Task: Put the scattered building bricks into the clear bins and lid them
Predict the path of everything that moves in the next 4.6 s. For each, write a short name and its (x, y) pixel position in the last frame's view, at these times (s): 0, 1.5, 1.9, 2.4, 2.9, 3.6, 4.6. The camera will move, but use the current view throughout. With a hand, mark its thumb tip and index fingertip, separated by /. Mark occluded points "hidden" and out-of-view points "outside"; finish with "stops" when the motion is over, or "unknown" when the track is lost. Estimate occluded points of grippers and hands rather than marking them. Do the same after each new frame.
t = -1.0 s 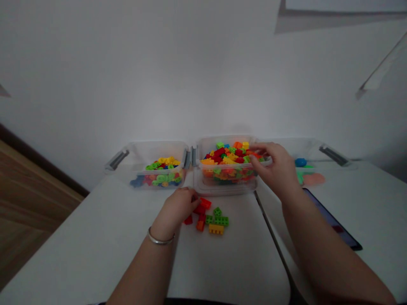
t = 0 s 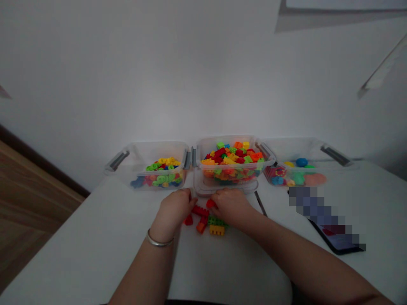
small green brick: (222, 213) (222, 213) (222, 213) (222, 213) (225, 212) (245, 155) (248, 159)
left hand: (194, 199)/(189, 202) (195, 200)/(189, 208) (199, 201)/(195, 208) stops
right hand: (213, 204)/(215, 204) (245, 158)/(243, 151) (231, 172)/(229, 158) (230, 205)/(225, 201) (232, 212)/(221, 212) (245, 162)/(243, 154) (225, 204)/(220, 201)

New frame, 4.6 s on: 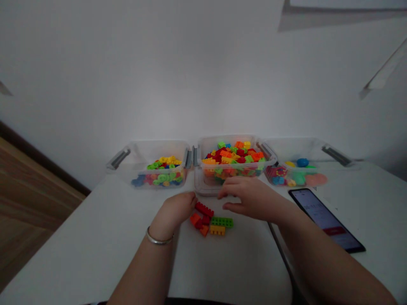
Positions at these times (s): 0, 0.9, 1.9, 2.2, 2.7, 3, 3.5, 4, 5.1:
long green brick: (226, 222) (227, 198) (221, 164) stops
long red brick: (204, 209) (204, 209) (204, 209) (204, 209) (204, 208) (205, 208) (209, 198) (232, 159) (221, 156)
left hand: (196, 199)/(195, 206) (198, 201)/(196, 207) (197, 200)/(195, 206) (194, 199)/(194, 205) (194, 200)/(194, 206) (196, 200)/(195, 203) (202, 200)/(199, 199) (204, 189)/(201, 192) (197, 194)/(197, 197)
right hand: (225, 204)/(220, 200) (233, 200)/(227, 196) (232, 170)/(228, 159) (219, 196)/(213, 194) (213, 212)/(213, 208) (211, 212)/(213, 208) (216, 201)/(219, 199) (234, 168)/(239, 164) (223, 185)/(220, 185)

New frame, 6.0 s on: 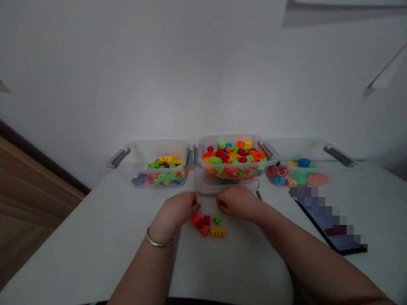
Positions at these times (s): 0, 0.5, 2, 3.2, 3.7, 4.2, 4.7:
small green brick: (216, 219) (216, 217) (248, 157) hidden hidden hidden hidden
yellow brick: (218, 231) (218, 231) (218, 231) (215, 229) (218, 216) (256, 146) (245, 153)
right hand: (222, 205)/(221, 208) (221, 221)/(213, 215) (243, 162)/(241, 156) (219, 220)/(217, 220) (223, 211)/(222, 213) (259, 154)/(260, 147) (257, 152)/(254, 156)

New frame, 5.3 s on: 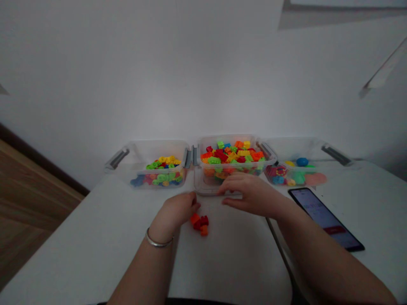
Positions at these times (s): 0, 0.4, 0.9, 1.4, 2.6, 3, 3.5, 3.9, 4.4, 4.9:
small red brick: (204, 220) (204, 220) (211, 217) (220, 207) (240, 158) stops
small orange brick: (204, 230) (204, 230) (204, 230) (204, 230) (204, 230) (204, 230) (209, 225) (219, 216) (253, 151) hidden
right hand: (223, 199)/(218, 195) (208, 226)/(200, 227) (214, 217)/(212, 219) (223, 210)/(220, 209) (225, 187)/(222, 183) (205, 234)/(200, 228) (212, 227)/(210, 225) (222, 218)/(219, 217) (251, 155)/(251, 149) (250, 155)/(246, 148)

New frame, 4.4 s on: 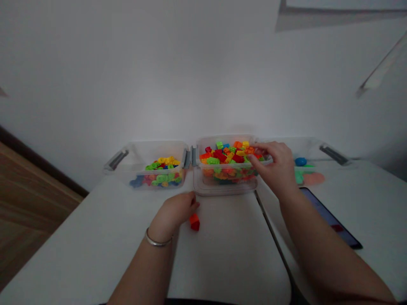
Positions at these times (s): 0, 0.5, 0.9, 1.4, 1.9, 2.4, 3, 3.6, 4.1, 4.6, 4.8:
bright orange brick: (194, 219) (194, 219) (194, 219) (193, 219) (210, 215) (222, 209) (241, 168) hidden hidden hidden hidden
small red brick: (195, 226) (195, 226) (195, 226) (195, 226) (195, 226) (200, 224) (200, 213) (201, 206) (210, 190) (210, 184) (212, 186)
left hand: (196, 204)/(193, 206) (196, 204)/(193, 207) (194, 200)/(192, 206) (192, 200)/(191, 205) (194, 201)/(192, 206) (202, 234)/(198, 223) (200, 218)/(198, 215) (202, 212)/(201, 211) (213, 193)/(211, 190) (213, 184)/(212, 181) (215, 188)/(214, 183)
right hand: (250, 155)/(249, 149) (248, 156)/(244, 149) (242, 166)/(238, 165) (200, 232)/(191, 226) (211, 214)/(210, 216) (226, 208)/(224, 207) (241, 172)/(237, 165) (238, 165)/(233, 154) (229, 177)/(223, 169) (214, 189)/(209, 184) (214, 189)/(210, 182)

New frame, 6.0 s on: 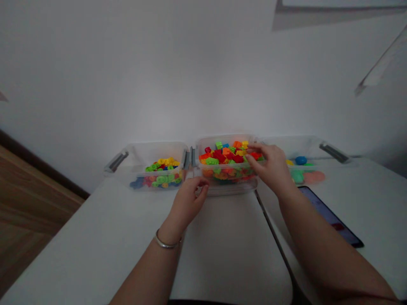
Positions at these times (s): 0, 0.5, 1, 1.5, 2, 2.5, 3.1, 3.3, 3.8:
long green brick: (212, 161) (212, 161) (212, 161) (209, 166) (208, 213) (199, 228) (199, 228) (199, 228) (191, 210)
long red brick: (219, 156) (219, 156) (219, 156) (219, 161) (220, 203) (211, 217) (211, 217) (211, 217) hidden
yellow brick: (241, 152) (241, 152) (241, 152) (249, 159) (257, 197) (249, 208) (249, 208) (249, 208) hidden
clear bin full of bricks: (228, 162) (228, 162) (230, 164) (232, 170) (237, 214) (230, 220) (227, 224) (226, 229) (226, 229)
left hand: (205, 187)/(208, 186) (202, 184)/(201, 167) (209, 184)/(200, 161) (197, 186)/(191, 163) (175, 235)/(180, 212) (172, 244)/(179, 222) (165, 246)/(170, 235) (177, 222)/(180, 199) (180, 217)/(193, 194)
right hand: (249, 154)/(248, 147) (266, 152)/(267, 153) (258, 170)/(260, 161) (266, 174)/(267, 175) (286, 229)/(290, 232) (274, 243)/(277, 243) (275, 251)/(273, 251) (268, 270)/(255, 257) (220, 241)/(200, 245)

